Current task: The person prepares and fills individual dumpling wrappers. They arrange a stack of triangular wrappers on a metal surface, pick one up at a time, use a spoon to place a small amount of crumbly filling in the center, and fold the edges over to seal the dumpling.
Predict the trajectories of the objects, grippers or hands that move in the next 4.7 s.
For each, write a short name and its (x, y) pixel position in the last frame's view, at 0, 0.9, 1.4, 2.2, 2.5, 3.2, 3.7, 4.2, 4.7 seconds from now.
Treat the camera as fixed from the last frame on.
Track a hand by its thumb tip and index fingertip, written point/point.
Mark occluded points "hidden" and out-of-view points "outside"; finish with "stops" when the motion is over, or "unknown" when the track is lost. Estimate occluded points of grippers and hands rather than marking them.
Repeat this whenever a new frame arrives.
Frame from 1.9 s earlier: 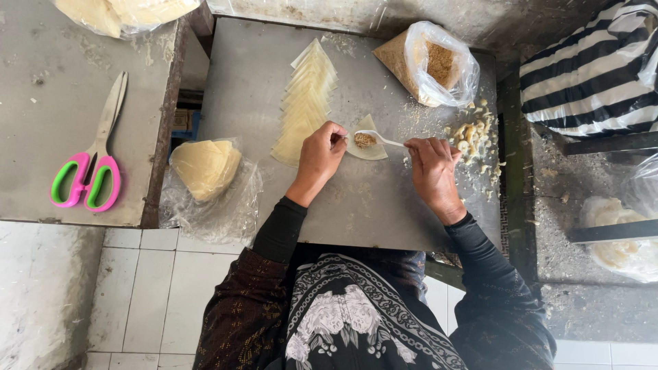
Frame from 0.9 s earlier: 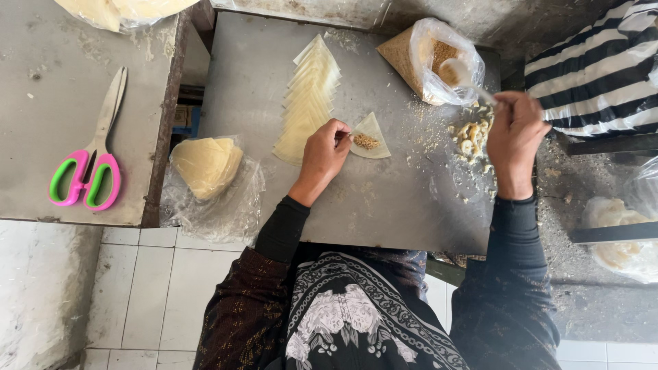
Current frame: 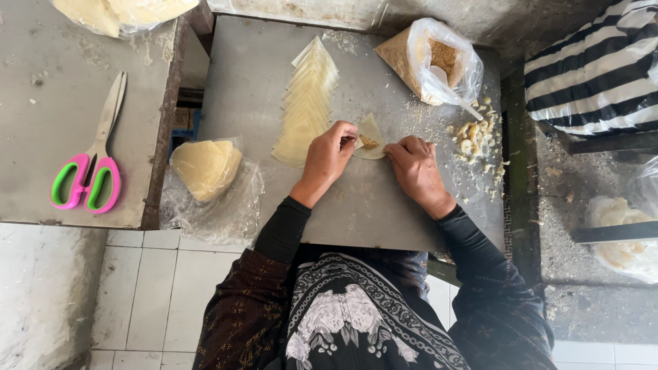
left hand: (354, 140)/(353, 128) (354, 144)/(356, 135) (355, 153)/(357, 140) (358, 147)/(357, 139) (356, 153)/(357, 144) (355, 139)/(354, 133) (357, 143)/(356, 140) (359, 141)/(354, 137) (358, 138)/(353, 135)
right hand: (390, 156)/(387, 147) (370, 151)/(368, 143) (373, 159)/(365, 148) (367, 154)/(365, 139) (370, 151)/(366, 141) (369, 147)/(369, 138) (367, 148)/(366, 137) (366, 144)/(366, 139) (368, 140)/(367, 134)

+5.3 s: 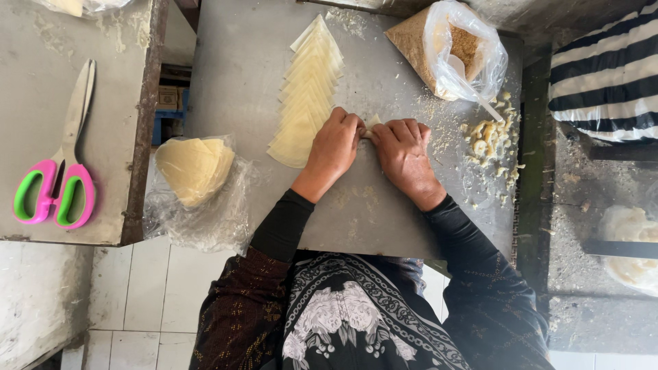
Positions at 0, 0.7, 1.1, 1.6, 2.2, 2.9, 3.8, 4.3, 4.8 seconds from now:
white plastic spoon: (471, 89) (471, 89) (471, 89) (471, 89) (471, 89) (471, 89) (481, 64) (485, 75) (409, 129)
triangular dumpling wrapper: (369, 129) (372, 115) (376, 112) hidden hidden hidden hidden hidden hidden
triangular dumpling wrapper: (292, 148) (292, 148) (292, 148) (292, 148) (301, 155) (371, 109) (372, 150) (369, 151) (367, 154)
left hand: (360, 129)/(358, 127) (350, 106)/(348, 105) (331, 105)/(328, 101) (282, 158)/(270, 147) (279, 152)/(273, 149) (355, 100)/(355, 92) (350, 149)/(346, 144) (348, 149)/(343, 144) (346, 148)/(340, 143)
right hand: (372, 138)/(373, 128) (391, 122)/(379, 93) (390, 118)/(385, 95) (494, 90)/(498, 79) (616, 75)/(611, 70) (505, 101)/(516, 91) (499, 94)/(496, 79) (509, 97)/(505, 93) (444, 139)/(439, 134)

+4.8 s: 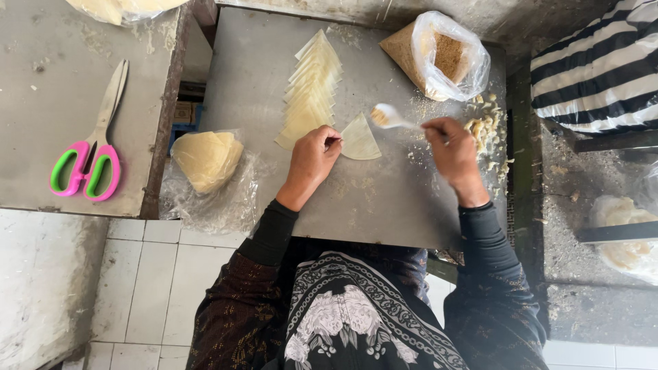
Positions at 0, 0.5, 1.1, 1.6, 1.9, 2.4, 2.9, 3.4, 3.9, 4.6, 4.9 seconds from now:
white plastic spoon: (399, 121) (374, 142) (379, 142) (420, 116) (464, 84) (450, 88) stops
triangular dumpling wrapper: (360, 142) (353, 145) (350, 145) (346, 144) (350, 142) (347, 135) (347, 131) stops
left hand: (342, 142)/(337, 138) (339, 141)/(335, 137) (339, 142)/(334, 138) (339, 138)/(334, 133) (339, 136)/(335, 129) (340, 137)/(337, 129) (343, 142)/(341, 132) (344, 144)/(342, 134) (345, 149)/(348, 141) (351, 154)/(349, 144) (349, 154)/(349, 148)
right hand: (432, 130)/(427, 126) (402, 150)/(400, 143) (411, 149)/(408, 145) (456, 128)/(450, 125) (496, 96)/(490, 96) (411, 136)/(410, 123) (381, 153)/(375, 145) (364, 151)/(364, 139) (357, 155)/(356, 147) (358, 157)/(356, 144) (362, 151)/(359, 144)

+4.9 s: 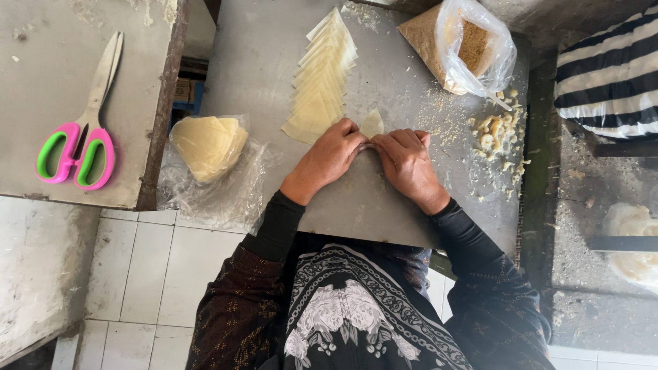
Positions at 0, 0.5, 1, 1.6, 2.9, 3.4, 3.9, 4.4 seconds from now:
left hand: (363, 148)/(363, 141) (363, 137)/(359, 130) (361, 142)/(362, 137) (363, 133)/(358, 130) (364, 123)/(360, 120) (362, 125)/(359, 124) (357, 131)/(359, 127) (358, 127)/(360, 118)
right hand: (377, 146)/(375, 139) (376, 142)/(374, 133) (373, 144)/(372, 137) (373, 140)/(373, 134) (378, 132)/(377, 123) (380, 129)/(377, 121) (389, 136)/(376, 108) (379, 130)/(376, 115)

